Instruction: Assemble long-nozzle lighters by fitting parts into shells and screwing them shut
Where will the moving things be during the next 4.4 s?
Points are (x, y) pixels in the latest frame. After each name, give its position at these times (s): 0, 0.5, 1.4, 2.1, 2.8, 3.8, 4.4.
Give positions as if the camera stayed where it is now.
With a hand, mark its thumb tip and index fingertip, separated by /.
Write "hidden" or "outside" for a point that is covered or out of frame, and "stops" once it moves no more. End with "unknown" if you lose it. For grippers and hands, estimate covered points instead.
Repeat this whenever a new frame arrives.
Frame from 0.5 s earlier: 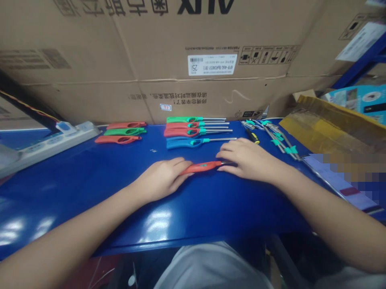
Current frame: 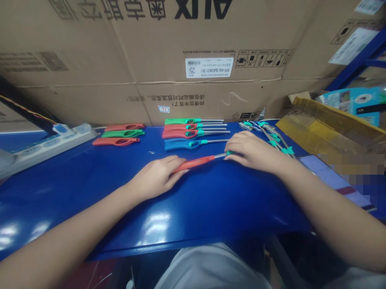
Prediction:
red long-nozzle lighter: (198, 162) (196, 167) (201, 169) (207, 171) (203, 175) (207, 174) (212, 176)
teal nozzle collar: (229, 153) (217, 163) (221, 164) (225, 164) hidden hidden hidden
black and yellow screwdriver: (250, 138) (250, 138) (250, 138) (259, 110) (172, 138) (187, 134) (222, 137)
left hand: (186, 172)/(188, 167) (192, 176)/(191, 176) (189, 174)/(190, 163) (186, 180)/(194, 169) (189, 184)/(195, 175) (191, 185)/(199, 173) (196, 181)/(198, 164)
right hand: (225, 158)/(227, 156) (217, 167)/(214, 164) (222, 165)/(227, 161) (248, 111)/(245, 111) (168, 140)/(165, 140) (193, 120)/(196, 131) (224, 118)/(223, 131)

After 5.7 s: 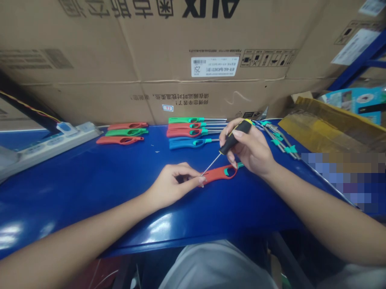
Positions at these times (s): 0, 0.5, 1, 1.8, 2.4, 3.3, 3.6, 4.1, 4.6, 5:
black and yellow screwdriver: (234, 139) (228, 142) (228, 143) (222, 151) (209, 147) (210, 145) (212, 152) (210, 152) (219, 155) (221, 158)
left hand: (205, 180)/(205, 184) (206, 184)/(207, 185) (206, 192)/(210, 171) (204, 189)/(209, 176) (208, 194)/(209, 180) stops
right hand: (233, 131)/(229, 131) (218, 156)/(221, 120) (217, 158)/(218, 127) (213, 166)/(211, 137) (199, 159)/(192, 137) (215, 148)/(198, 127) (214, 151)/(199, 134) (214, 154)/(196, 136) (210, 159)/(203, 142) (213, 159)/(200, 142)

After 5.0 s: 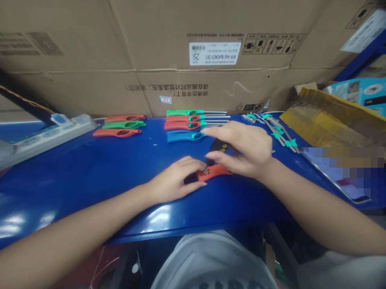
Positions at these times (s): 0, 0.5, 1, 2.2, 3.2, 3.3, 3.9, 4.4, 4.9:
black and yellow screwdriver: (218, 149) (207, 142) (214, 147) (204, 144) (208, 145) (207, 145) (205, 146) stops
right hand: (210, 151)/(197, 133) (215, 143)/(191, 128) (204, 155)/(194, 136) (209, 143)/(191, 128) (209, 145)/(192, 131) (209, 145)/(191, 129) (208, 149)/(188, 133) (202, 156)/(190, 142) (203, 156)/(188, 136)

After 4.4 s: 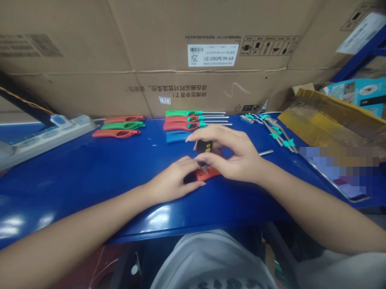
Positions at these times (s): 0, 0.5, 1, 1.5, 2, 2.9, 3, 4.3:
red long-nozzle lighter: (215, 172) (214, 172) (214, 172) (214, 172) (216, 170) (192, 144) (188, 139) (187, 134)
teal nozzle collar: hidden hidden hidden hidden hidden (213, 141) (209, 135) (205, 131)
black and yellow screwdriver: (204, 149) (203, 148) (201, 149) (204, 149) (217, 145) hidden hidden (263, 138)
left hand: (203, 183)/(206, 173) (203, 183)/(205, 174) (203, 183)/(206, 174) (203, 183)/(204, 175) (199, 182)/(205, 173) (179, 147)/(182, 140) (176, 144)/(179, 137) (174, 140)/(178, 135)
right hand: (200, 156)/(188, 141) (201, 155)/(186, 136) (203, 150)/(183, 135) (199, 158)/(185, 142) (207, 153)/(206, 137) (252, 138)/(246, 135) (251, 137)/(245, 134) (222, 145)/(212, 136)

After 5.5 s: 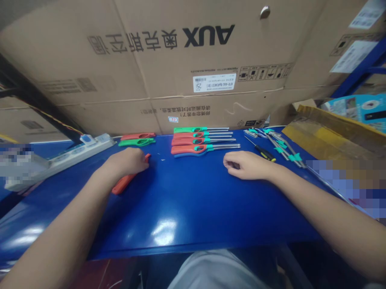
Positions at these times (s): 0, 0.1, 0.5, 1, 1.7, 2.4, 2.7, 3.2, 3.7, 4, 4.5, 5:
red lighter shell half: (128, 177) (131, 183) (188, 187) (197, 184) (208, 173) (211, 173) (214, 189) (213, 188) (210, 184) stops
red lighter shell half: (129, 180) (132, 185) (188, 190) (197, 187) (208, 176) (207, 170) stops
left hand: (149, 163)/(138, 167) (149, 172)/(142, 175) (196, 192)/(192, 194) (202, 189)/(208, 184) (199, 179)/(200, 168) (197, 178)/(198, 168) (197, 177)/(197, 169) (201, 188)/(208, 177) (194, 182)/(202, 176) (195, 181)/(202, 175) (201, 191)/(209, 176) (200, 191)/(209, 180)
right hand: (230, 168)/(230, 170) (230, 168)/(230, 170) (216, 183)/(209, 173) (215, 188)/(216, 187) (227, 179)/(230, 178) (229, 164)/(231, 168) (229, 183)/(241, 181) (224, 180)/(220, 174) (219, 180)/(219, 177) (220, 178)/(218, 174) (270, 142)/(272, 139) (271, 135)/(273, 134)

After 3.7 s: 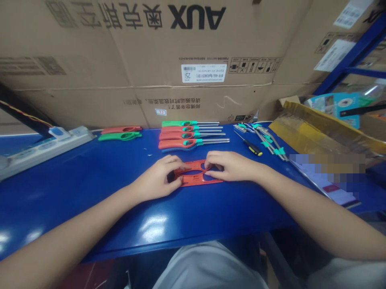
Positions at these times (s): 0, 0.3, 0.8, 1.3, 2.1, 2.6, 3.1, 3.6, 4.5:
red lighter shell half: (198, 179) (197, 179) (197, 179) (197, 179) (186, 181) (187, 180) (183, 180) (188, 180) (187, 179)
red lighter shell half: (194, 166) (194, 165) (194, 163) (194, 163) (184, 167) stops
metal nozzle tube with white wires: hidden hidden (261, 130) (264, 124) (210, 148) (208, 161) (210, 178) (209, 176) (206, 171)
left hand: (182, 177)/(191, 171) (184, 177)/(191, 170) (189, 187)/(197, 171) (188, 187)/(198, 175) (177, 188)/(181, 180) (182, 173)/(177, 172) (184, 179)/(180, 177) (184, 180)/(188, 177) (175, 161)/(186, 152)
right hand: (208, 174)/(207, 171) (208, 172)/(207, 169) (257, 137)/(259, 134) (259, 130)/(261, 129) (207, 150)/(215, 154) (208, 163)/(211, 167) (213, 186)/(210, 181) (214, 178)/(209, 177) (208, 170)/(207, 175)

